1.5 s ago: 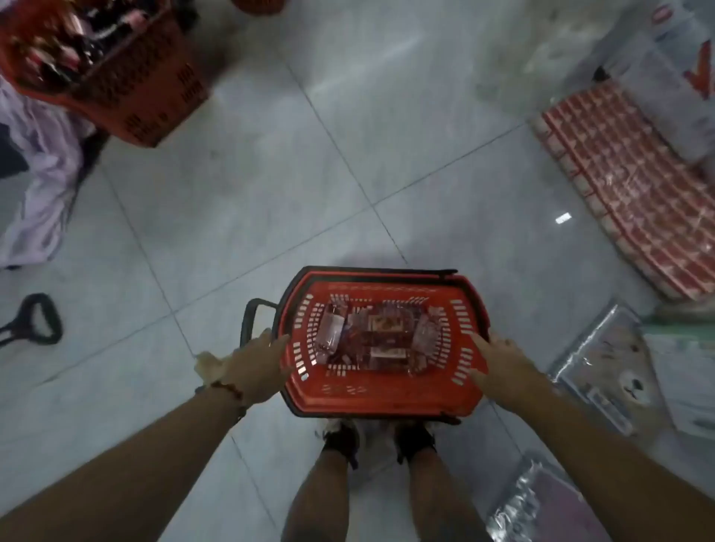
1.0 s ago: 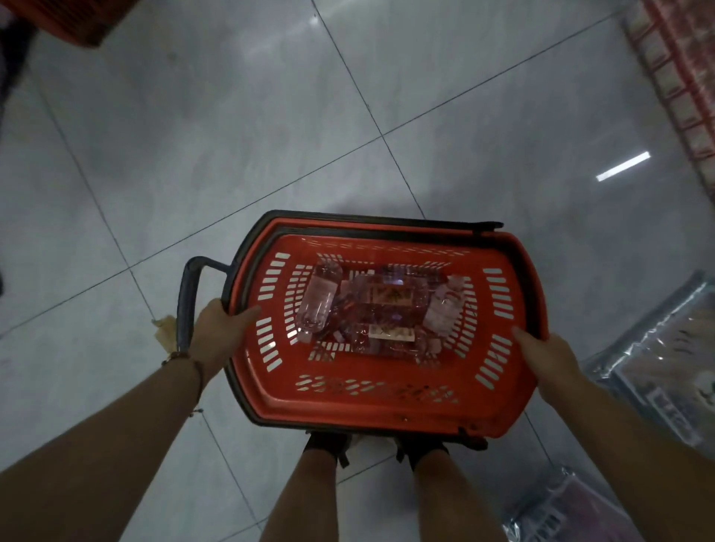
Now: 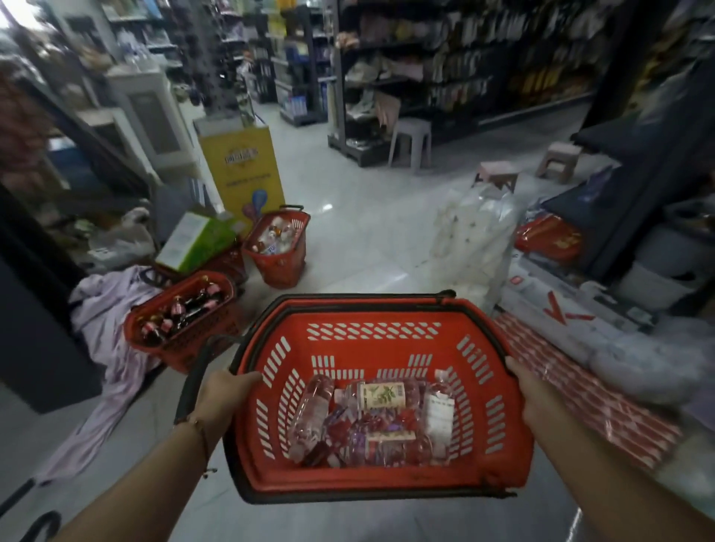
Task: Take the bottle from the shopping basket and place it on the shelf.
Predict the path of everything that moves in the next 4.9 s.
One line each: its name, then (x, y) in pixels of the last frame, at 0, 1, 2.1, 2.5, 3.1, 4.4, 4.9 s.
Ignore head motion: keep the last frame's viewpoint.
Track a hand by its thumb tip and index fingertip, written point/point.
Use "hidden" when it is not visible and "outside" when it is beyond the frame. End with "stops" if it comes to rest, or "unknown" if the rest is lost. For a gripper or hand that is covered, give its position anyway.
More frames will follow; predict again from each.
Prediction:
red shopping basket: (380, 400) (372, 259) (381, 142) (381, 134) (416, 107) (524, 88) (555, 93)
clear bottle with cream floral label: (382, 396) (375, 261) (385, 145) (385, 137) (418, 111) (523, 90) (555, 95)
clear bottle with cream floral label: (389, 447) (382, 283) (389, 155) (385, 146) (414, 121) (514, 99) (542, 103)
clear bottle with cream floral label: (311, 417) (331, 272) (359, 147) (360, 137) (396, 107) (508, 88) (545, 92)
clear bottle with cream floral label: (439, 418) (409, 261) (407, 142) (401, 135) (429, 113) (527, 89) (554, 94)
left hand: (262, 376)/(256, 375) (295, 249)/(286, 253) (334, 138)/(330, 139) (343, 131)/(341, 133) (388, 97)/(386, 98) (510, 81)/(509, 80) (550, 86)/(551, 87)
right hand: (499, 359)/(496, 371) (453, 226)/(450, 233) (431, 120)/(427, 128) (425, 119)/(422, 124) (461, 105)/(457, 108) (555, 93)/(548, 95) (577, 98)/(572, 102)

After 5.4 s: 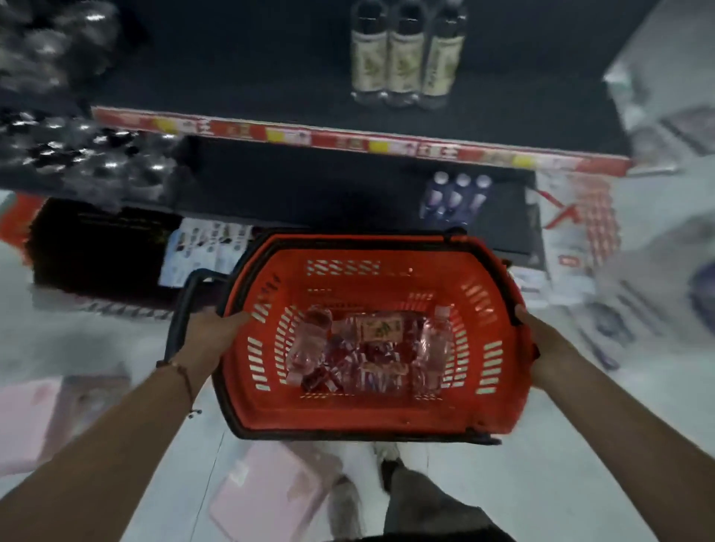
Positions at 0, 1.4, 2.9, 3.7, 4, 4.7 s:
red shopping basket: (372, 338) (496, 533) outside stops
clear bottle with cream floral label: (380, 330) (512, 532) (459, 539) (468, 522) (457, 497) (351, 378)
clear bottle with cream floral label: (382, 377) (480, 530) (428, 533) (434, 531) outside (373, 405)
clear bottle with cream floral label: (308, 346) (484, 465) (464, 473) (464, 473) hidden hidden
clear bottle with cream floral label: (433, 352) outside outside outside outside hidden
left hand: (257, 318)/(249, 316) (502, 444)/(500, 438) (450, 525)/(477, 528) (458, 529)/(456, 508) (471, 514)/(454, 505) (362, 367)/(371, 397)
right hand: (520, 310)/(500, 317) outside (431, 540)/(444, 541) (423, 541)/outside outside (386, 421)/(420, 397)

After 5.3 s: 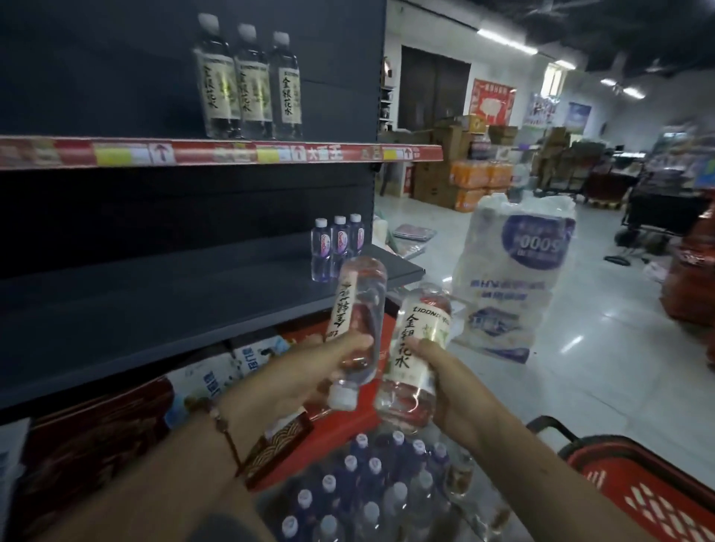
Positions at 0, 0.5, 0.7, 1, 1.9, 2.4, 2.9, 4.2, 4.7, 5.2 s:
clear bottle with cream floral label: (355, 326) (329, 315) (276, 257) (188, 258) (82, 94) (75, 107) (77, 109) (104, 50) (123, 72) (117, 56)
clear bottle with cream floral label: (416, 355) (381, 332) (337, 325) (258, 312) (229, 120) (210, 105) (202, 103) (198, 105) (196, 103) (213, 102)
left hand: (375, 340)/(369, 350) (322, 342)/(328, 248) (295, 251)/(232, 217) (238, 279)/(199, 259) (123, 95)/(116, 118) (108, 91)/(114, 128) (110, 92)/(116, 131) (141, 49)/(116, 69) (148, 74)/(104, 66) (142, 135)/(110, 86)
right hand: (403, 347)/(394, 342) (391, 297)/(361, 317) unknown

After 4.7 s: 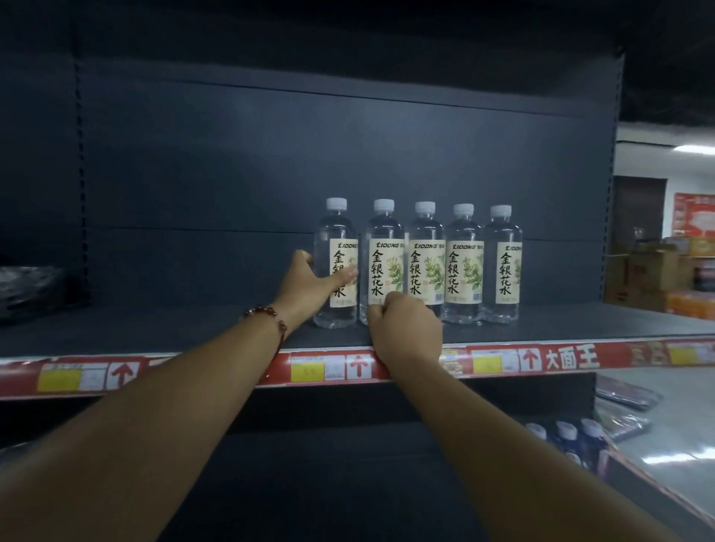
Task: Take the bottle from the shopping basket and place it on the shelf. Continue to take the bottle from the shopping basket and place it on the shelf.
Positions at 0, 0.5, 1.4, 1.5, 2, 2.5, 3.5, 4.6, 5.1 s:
clear bottle with cream floral label: (336, 268) (353, 249) stops
left hand: (359, 270)/(321, 261) (345, 356)/(324, 295) unknown
right hand: (383, 301)/(387, 320) (392, 379)/(396, 344) unknown

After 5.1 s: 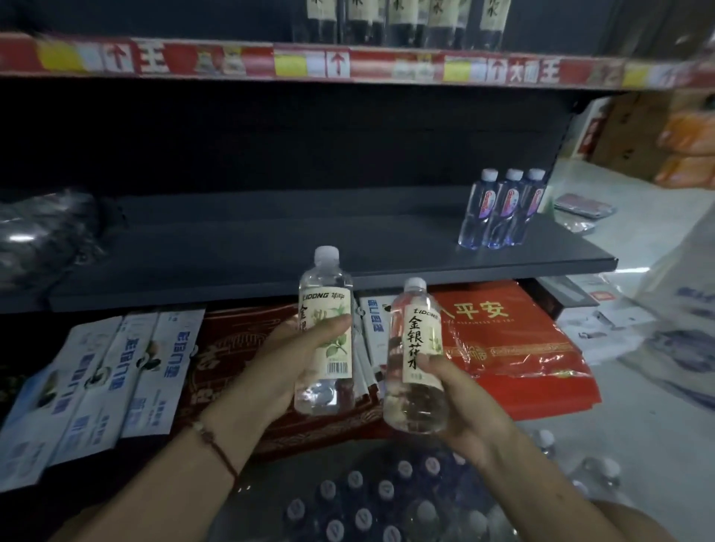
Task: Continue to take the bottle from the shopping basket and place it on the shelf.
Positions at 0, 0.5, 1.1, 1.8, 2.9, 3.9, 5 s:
clear bottle with cream floral label: (325, 333) (217, 5) outside outside outside outside outside
clear bottle with cream floral label: (416, 358) (378, 82) outside outside outside stops
left hand: (361, 322)/(347, 324) (259, 12)/(243, 29) outside/(194, 17) outside/(187, 18) outside/(202, 8) outside (326, 98)/(309, 45)
right hand: (410, 362)/(396, 363) (357, 102)/(350, 124) outside outside (293, 51)/(300, 39) (295, 53)/(301, 40) (354, 104)/(366, 60)

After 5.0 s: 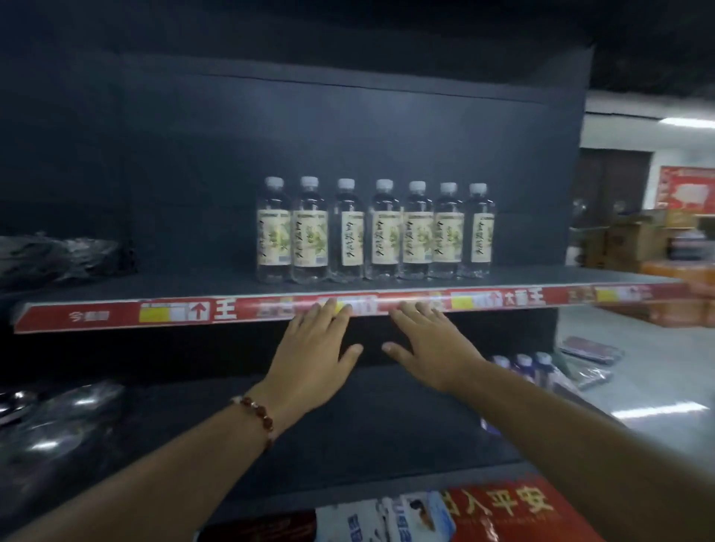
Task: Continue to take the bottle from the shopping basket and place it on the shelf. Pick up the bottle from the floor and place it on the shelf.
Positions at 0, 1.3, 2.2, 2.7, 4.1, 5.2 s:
small purple Ganten water bottle: hidden hidden hidden outside (428, 527) (414, 487)
small purple Ganten water bottle: hidden hidden hidden hidden outside (473, 396)

